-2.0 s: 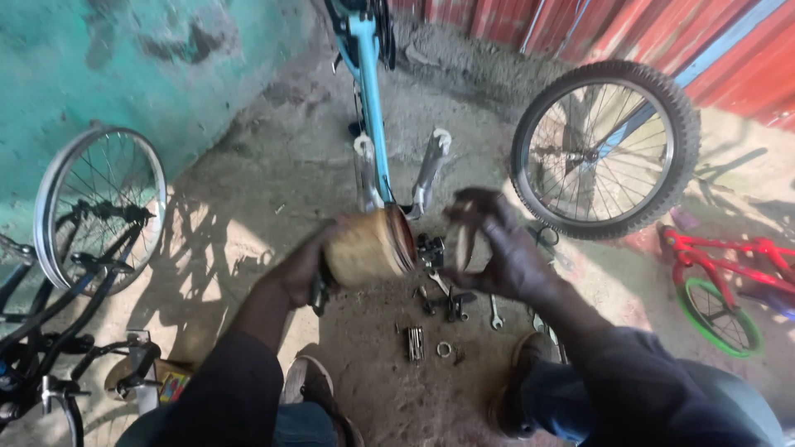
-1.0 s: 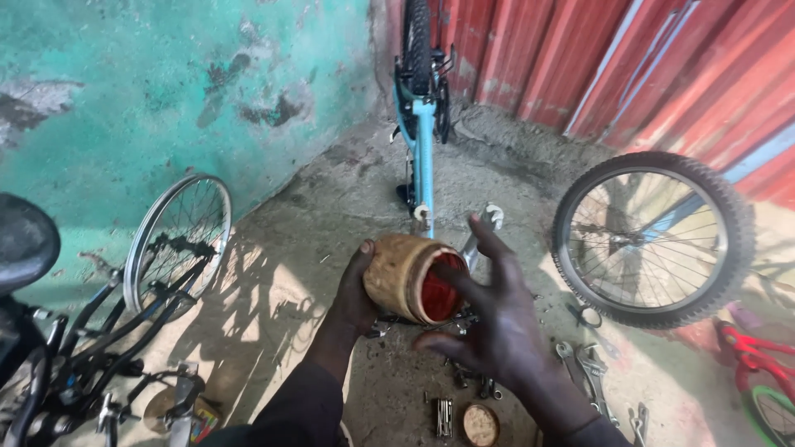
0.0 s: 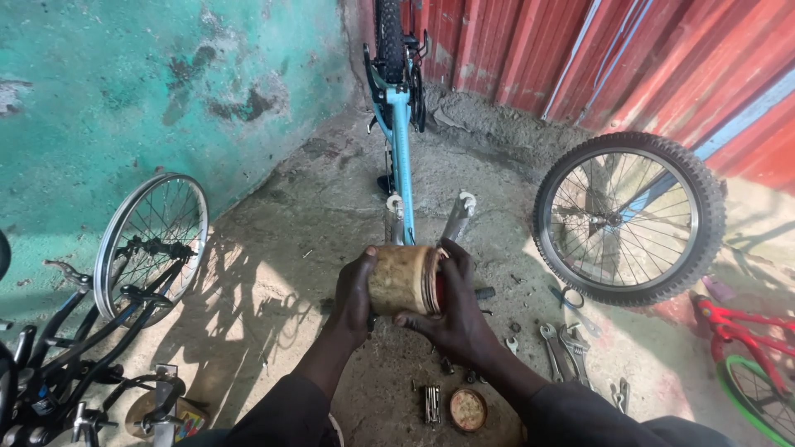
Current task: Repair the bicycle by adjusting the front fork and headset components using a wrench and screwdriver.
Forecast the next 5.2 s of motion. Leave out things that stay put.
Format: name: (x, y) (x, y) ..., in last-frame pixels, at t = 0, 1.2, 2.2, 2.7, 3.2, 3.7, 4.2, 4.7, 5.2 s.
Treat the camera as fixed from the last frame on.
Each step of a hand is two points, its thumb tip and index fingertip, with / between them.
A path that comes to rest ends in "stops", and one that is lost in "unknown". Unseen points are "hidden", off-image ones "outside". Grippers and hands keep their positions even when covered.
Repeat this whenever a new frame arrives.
tan grease jar: (404, 279) (428, 328) (383, 335) stops
left hand: (369, 246)/(398, 257) (360, 250)/(368, 244) (360, 229)/(357, 232) stops
right hand: (395, 320)/(422, 254) (416, 343)/(448, 319) (398, 284)/(406, 267) (392, 288)/(400, 276) (396, 280)/(402, 270) (399, 281)/(399, 257) (396, 293)/(391, 267) (396, 293)/(404, 270) (390, 294)/(399, 266)

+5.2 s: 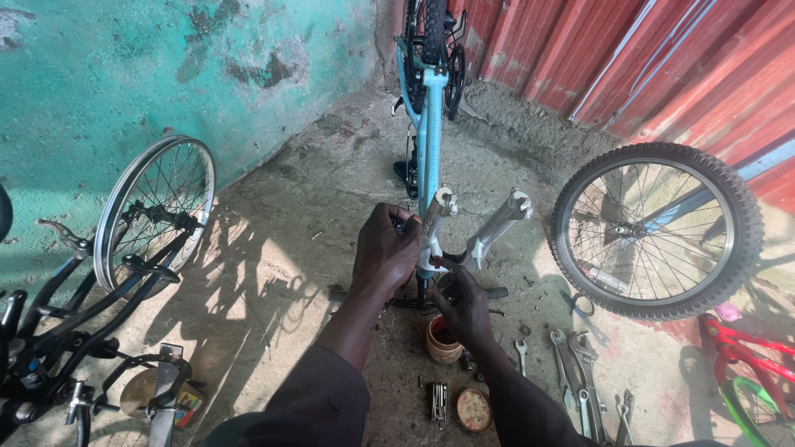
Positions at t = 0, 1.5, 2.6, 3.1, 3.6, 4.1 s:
right hand: (425, 291)/(436, 262) (488, 280)/(440, 277) (413, 297)/(426, 275) (436, 286)/(443, 272) (451, 283)/(441, 275) (472, 275)/(442, 268)

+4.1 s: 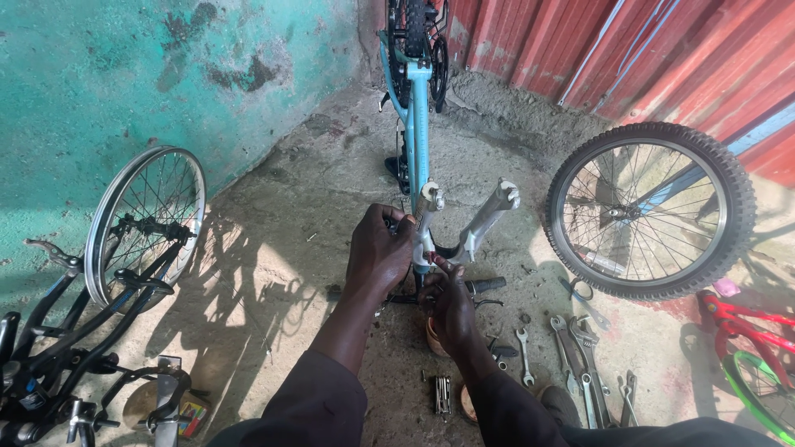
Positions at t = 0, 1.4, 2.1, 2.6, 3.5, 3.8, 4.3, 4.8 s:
black brake arm: (391, 223) (391, 226) (410, 246) (414, 262) (474, 283) (468, 277) (467, 271) (462, 272)
left hand: (408, 218)/(401, 220) (397, 224)/(401, 218) (426, 254)/(420, 236) (421, 272)/(422, 253) (472, 282)/(472, 254) (464, 276)/(467, 247) (460, 271)/(460, 242) (461, 268)/(462, 243)
right hand: (464, 266)/(434, 261) (470, 278)/(423, 281) (514, 252)/(508, 262) (510, 280)/(505, 272) (495, 293)/(494, 248) (495, 297)/(490, 252) (490, 294)/(492, 244) (481, 293)/(489, 253)

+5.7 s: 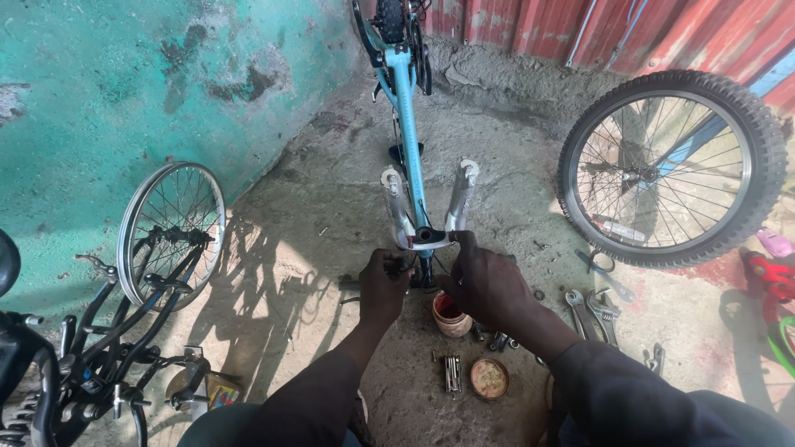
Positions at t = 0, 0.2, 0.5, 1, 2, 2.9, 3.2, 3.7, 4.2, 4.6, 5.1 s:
black brake arm: (397, 264) (401, 261) (402, 256) (398, 253) (391, 277) (401, 254) (404, 254) (408, 250) (427, 271) (426, 264) (427, 263)
left hand: (409, 271)/(396, 259) (413, 267)/(400, 256) (415, 264)/(400, 251) (410, 263)/(399, 247) (388, 288)/(387, 268) (406, 263)/(399, 248) (409, 261)/(400, 248) (413, 260)/(405, 246) (423, 258)/(432, 245) (419, 243)/(437, 231) (420, 243)/(434, 235)
right hand: (440, 284)/(452, 247) (443, 283)/(458, 244) (444, 280)/(461, 239) (445, 281)/(458, 239) (465, 256)/(491, 239) (472, 294)/(479, 258) (477, 293)/(485, 261) (473, 299)/(481, 262) (474, 249)/(461, 242) (458, 254)/(454, 260) (451, 258)/(435, 227)

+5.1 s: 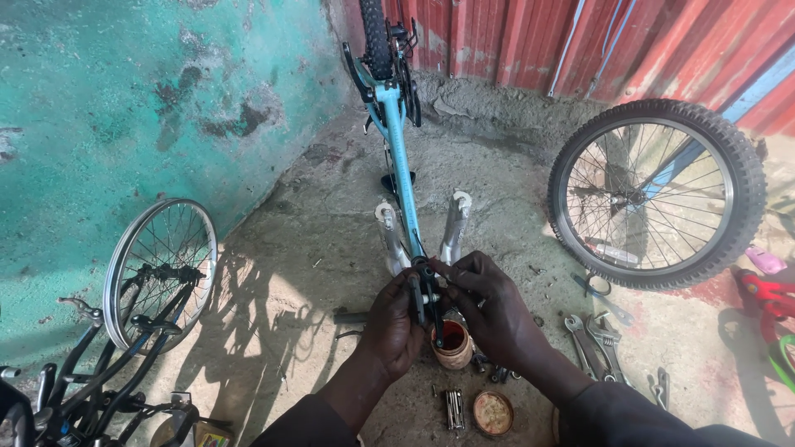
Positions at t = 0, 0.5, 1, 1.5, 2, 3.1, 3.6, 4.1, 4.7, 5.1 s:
black brake arm: (425, 296) (423, 296) (423, 294) (423, 294) (422, 294) (418, 295) (421, 304) (411, 312) (419, 303) (427, 303)
left hand: (417, 275)/(430, 266) (413, 272)/(428, 262) (416, 271)/(432, 266) (416, 271)/(429, 266) (417, 268)/(431, 266) (414, 268)/(430, 267) (422, 281)/(435, 275) (401, 294)/(408, 292) (406, 286)/(399, 284) (414, 290)/(414, 292)
right hand: (449, 290)/(432, 259) (441, 290)/(426, 265) (453, 286)/(448, 285) (442, 292)/(433, 272) (443, 290)/(437, 285) (441, 290)/(432, 273) (454, 284)/(446, 292) (468, 274)/(462, 282) (438, 309)/(450, 280) (445, 316)/(452, 275)

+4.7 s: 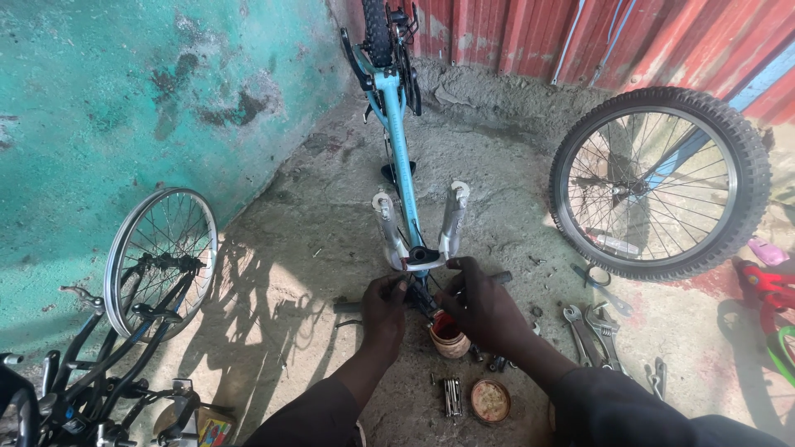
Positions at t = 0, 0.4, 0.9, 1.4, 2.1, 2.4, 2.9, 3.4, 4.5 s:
black brake arm: (416, 293) (424, 294) (427, 292) (401, 293) (390, 287) (400, 286) (397, 281) (399, 280) (398, 274)
left hand: (403, 277)/(397, 274) (411, 281)/(412, 282) (433, 295)/(435, 291) (411, 297)/(407, 293) (400, 289)/(395, 289) (413, 293)/(402, 290) (411, 285)/(398, 281) (412, 284)/(398, 278) (412, 274)/(397, 274)
right hand: (434, 299)/(447, 270) (442, 307)/(449, 266) (448, 300)/(455, 259) (444, 305)/(453, 266) (501, 248)/(480, 239) (451, 391)/(466, 361) stops

